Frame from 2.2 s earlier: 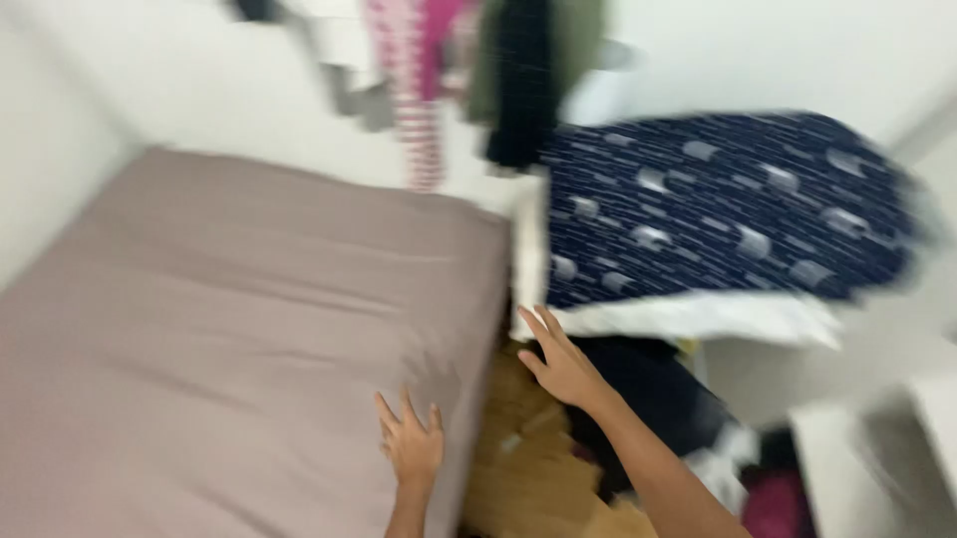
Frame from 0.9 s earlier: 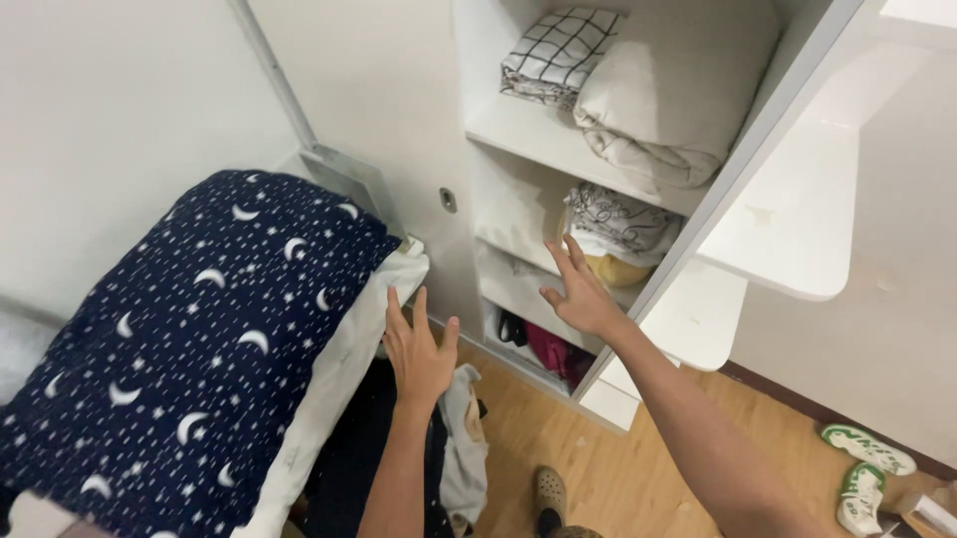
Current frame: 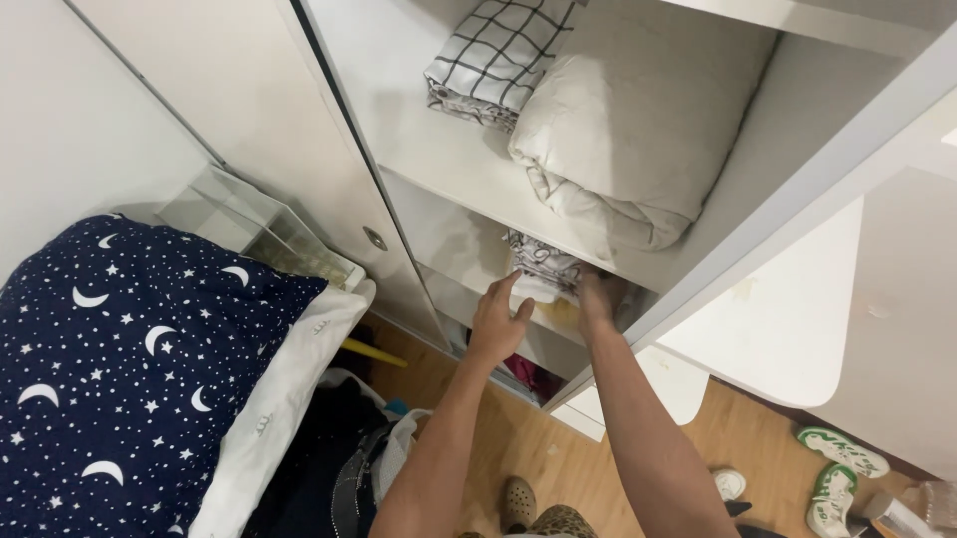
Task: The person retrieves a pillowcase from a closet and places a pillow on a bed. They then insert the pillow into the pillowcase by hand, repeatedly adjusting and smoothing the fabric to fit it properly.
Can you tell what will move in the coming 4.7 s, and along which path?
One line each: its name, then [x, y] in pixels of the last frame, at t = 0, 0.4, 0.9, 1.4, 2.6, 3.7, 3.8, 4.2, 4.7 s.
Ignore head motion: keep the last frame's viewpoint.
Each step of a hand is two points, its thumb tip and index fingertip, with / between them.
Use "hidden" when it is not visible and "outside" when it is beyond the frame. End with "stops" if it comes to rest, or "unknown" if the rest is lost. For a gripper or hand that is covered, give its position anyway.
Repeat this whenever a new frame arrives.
white pillowcase with brown swirls: [547, 260] [557, 261] [462, 296] [235, 496] outside outside stops
navy moon-and-star pillow: [127, 374] [127, 374] [127, 374] [127, 374] [127, 374] [302, 307] [320, 298] [287, 316] outside
left hand: [531, 301]/[517, 269] [475, 270]/[512, 276] [385, 284]/[426, 262] [208, 502]/[244, 460] outside [348, 332]/[294, 275] [355, 329]/[300, 278] [278, 317]/[273, 293] [3, 515]/outside
right hand: [585, 257]/[612, 251] [588, 282]/[583, 266] [534, 330]/[512, 291] [268, 449]/[267, 392] outside [402, 236]/[405, 170] [411, 235]/[415, 166] [403, 177]/[400, 172] [162, 264]/[152, 267]

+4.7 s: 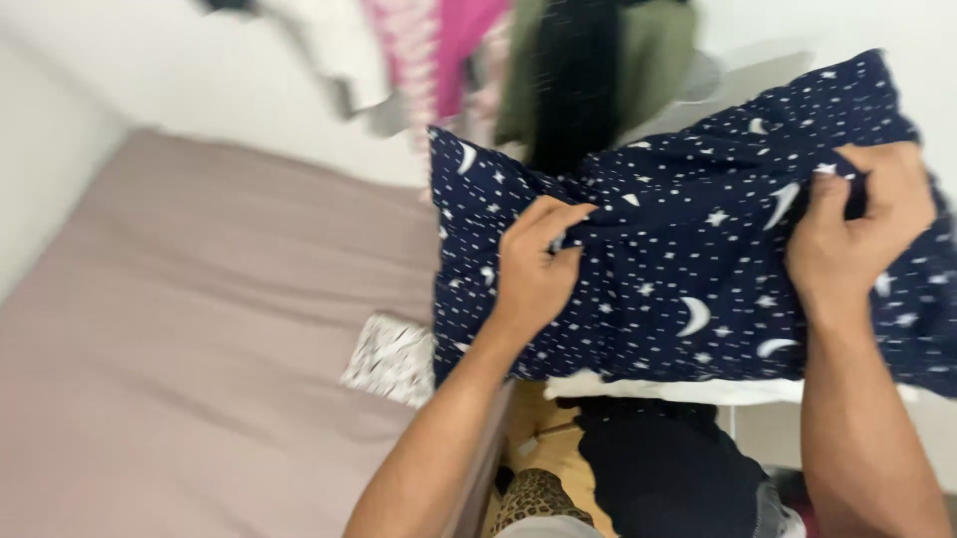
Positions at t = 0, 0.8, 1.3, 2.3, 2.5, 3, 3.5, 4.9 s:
white pillowcase with brown swirls: [393, 359] [393, 359] [393, 359] [382, 336] [360, 313] [238, 347] [139, 430] outside
navy moon-and-star pillow: [680, 262] [221, 419] [231, 446] [220, 456] [208, 456] [84, 524] stops
left hand: [573, 246]/[591, 204] [207, 432]/[195, 416] [272, 438]/[248, 423] [320, 413]/[305, 404] [316, 392]/[304, 381] [253, 335]/[238, 321] [111, 423]/[93, 416] outside
right hand: [835, 189]/[833, 185] [271, 306]/[268, 304] [321, 359]/[315, 358] [401, 314]/[395, 310] [377, 278]/[360, 268] [208, 328]/[175, 326] [243, 355]/[218, 354] [163, 408]/[141, 391]

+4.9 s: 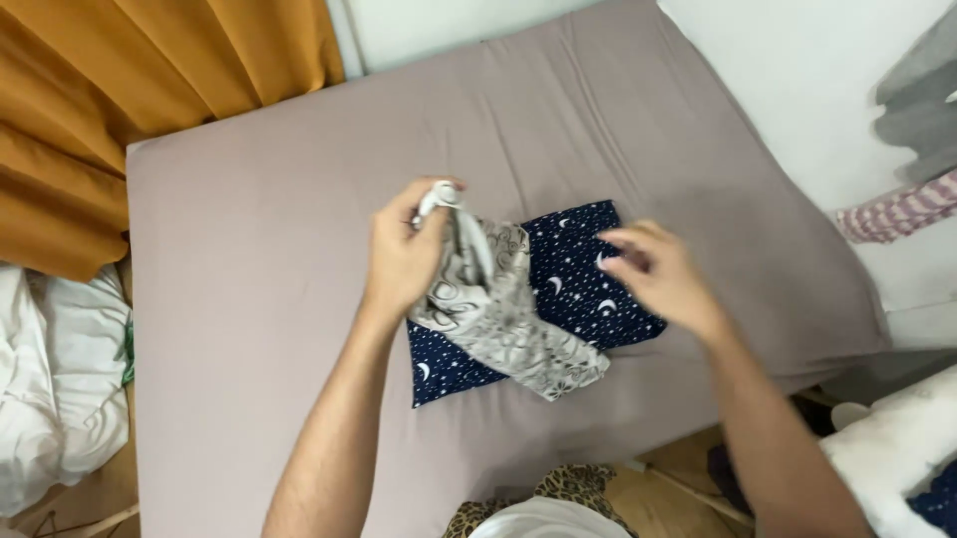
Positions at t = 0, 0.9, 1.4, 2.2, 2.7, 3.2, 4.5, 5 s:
white pillowcase with brown swirls: [493, 306] [490, 221] [512, 277] [462, 271] [402, 177] [282, 133] [410, 278] [409, 257]
navy moon-and-star pillow: [556, 291] [556, 291] [556, 291] [556, 291] [556, 291] [556, 291] [584, 325] [595, 365]
left hand: [441, 207]/[459, 189] [264, 197]/[275, 180] [356, 274]/[369, 267] [252, 255]/[245, 206] [131, 147]/[196, 126] [140, 242]/[142, 199] [408, 363]/[403, 357] [375, 278]/[378, 267]
right hand: [604, 264]/[604, 236] [712, 138]/[705, 131] [678, 211]/[672, 180] [667, 237]/[643, 211] [557, 24]/[524, 27] [507, 20]/[478, 14] [585, 368]/[571, 364] [642, 351]/[637, 335]

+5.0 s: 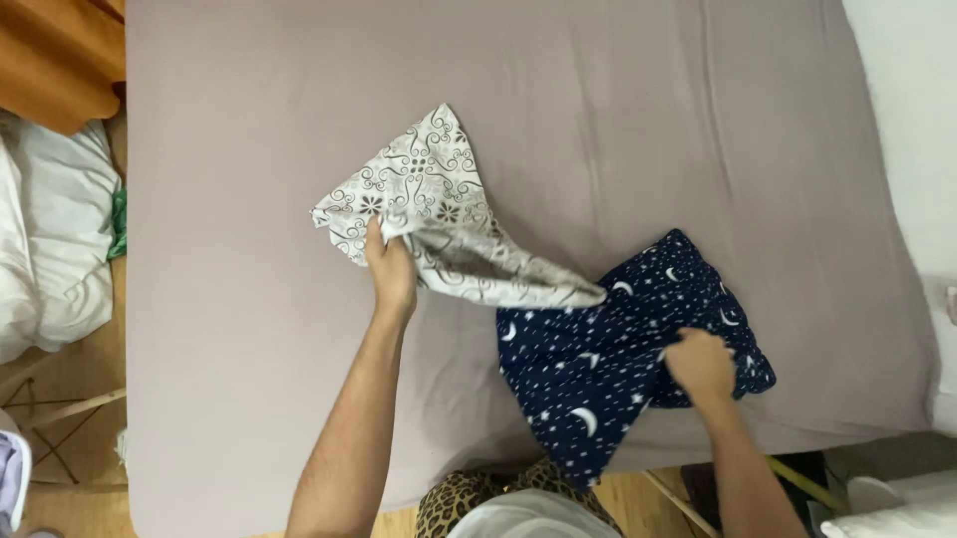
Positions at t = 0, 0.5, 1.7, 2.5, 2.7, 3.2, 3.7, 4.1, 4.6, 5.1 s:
white pillowcase with brown swirls: [437, 217] [482, 233] [453, 253] [443, 237] [435, 235] [410, 242] [304, 124] [379, 203] [396, 208] [383, 220]
navy moon-and-star pillow: [625, 356] [619, 416] [619, 432] [572, 406] [572, 406] [572, 406] [572, 406] [572, 406] [569, 399] [575, 404]
left hand: [395, 228]/[401, 215] [451, 305]/[443, 276] [451, 334]/[444, 319] [442, 278]/[453, 252] [449, 312]/[456, 267] [300, 278]/[317, 265] [156, 183]/[123, 122] [350, 327]/[339, 304] [398, 369]/[370, 338] [453, 319]/[456, 296]
right hand: [682, 352]/[679, 331] [638, 406]/[637, 383] [527, 423]/[491, 394] [536, 351]/[549, 316] [513, 295]/[526, 243] [532, 190]/[529, 190] [578, 34]/[566, 27] [527, 227]/[527, 228] [528, 294]/[540, 285] [512, 367]/[533, 311]

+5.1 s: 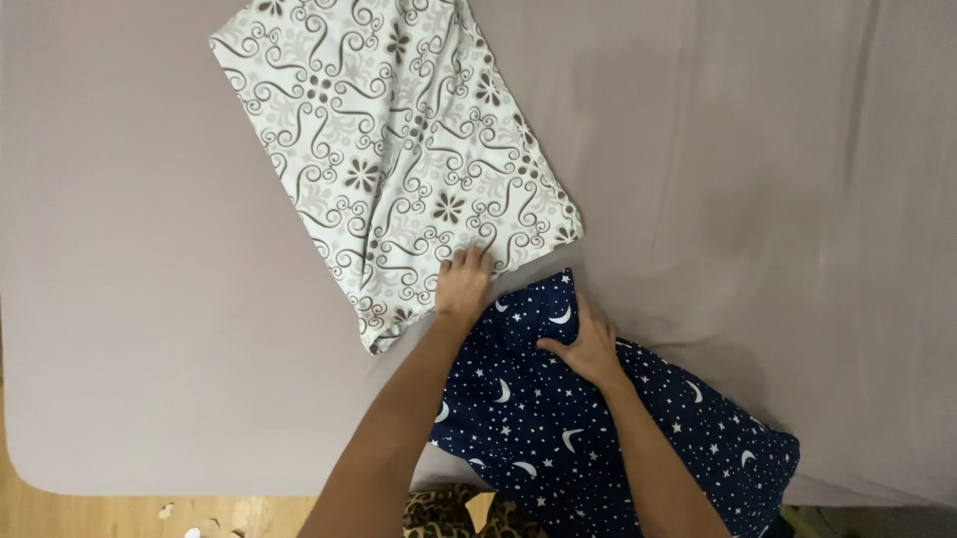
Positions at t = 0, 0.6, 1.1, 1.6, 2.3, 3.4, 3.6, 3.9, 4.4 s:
navy moon-and-star pillow: [598, 418] [600, 442] [632, 418] [625, 393] [625, 397] [620, 409] stops
left hand: [480, 280]/[486, 254] [469, 286]/[478, 268] [498, 293]/[504, 256] [606, 398]/[624, 348] [540, 316]/[533, 271] [475, 269]/[482, 251] [472, 270]/[486, 249] [471, 269]/[479, 246] [508, 234]/[508, 232]
right hand: [537, 347]/[574, 286] [531, 400]/[559, 321] [614, 332]/[648, 296] [643, 412]/[688, 387] [611, 357]/[642, 342] [584, 320]/[607, 280] [585, 317]/[605, 278] stops

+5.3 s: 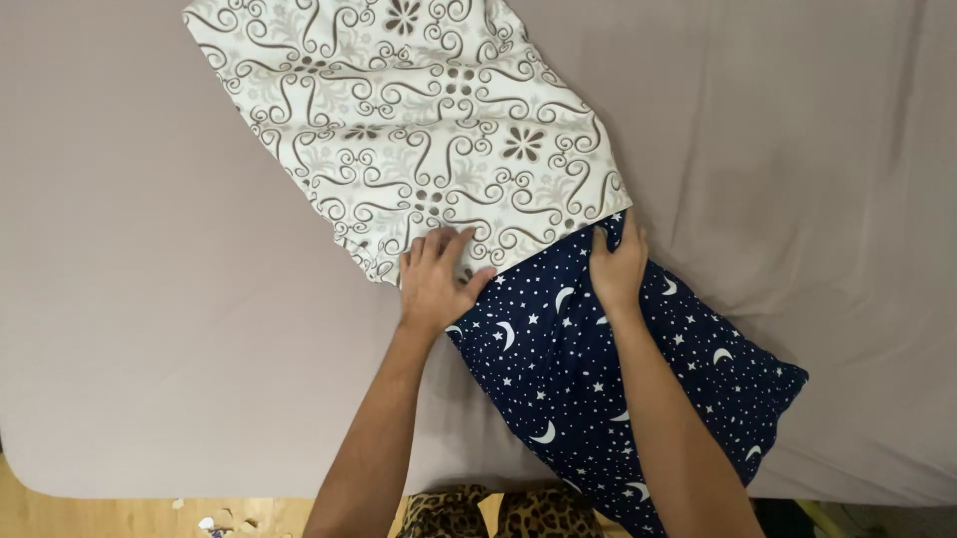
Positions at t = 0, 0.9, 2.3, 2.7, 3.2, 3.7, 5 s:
white pillowcase with brown swirls: [426, 131] [421, 152] [407, 144] [393, 150] [379, 147] [397, 151] [395, 100]
navy moon-and-star pillow: [621, 359] [621, 374] [567, 357] [571, 343] [551, 353] [554, 367] [540, 329]
left hand: [492, 270]/[471, 231] [400, 309]/[401, 292] [430, 308]/[421, 277] [416, 341]/[409, 306] [488, 295]/[474, 261] [526, 268]/[536, 215] [506, 198]/[507, 136]
right hand: [597, 229]/[625, 204] [484, 321]/[482, 281] [476, 297]/[471, 257] [446, 308]/[445, 269] [545, 190]/[553, 152] [565, 224]/[561, 220] [517, 256]/[563, 196]

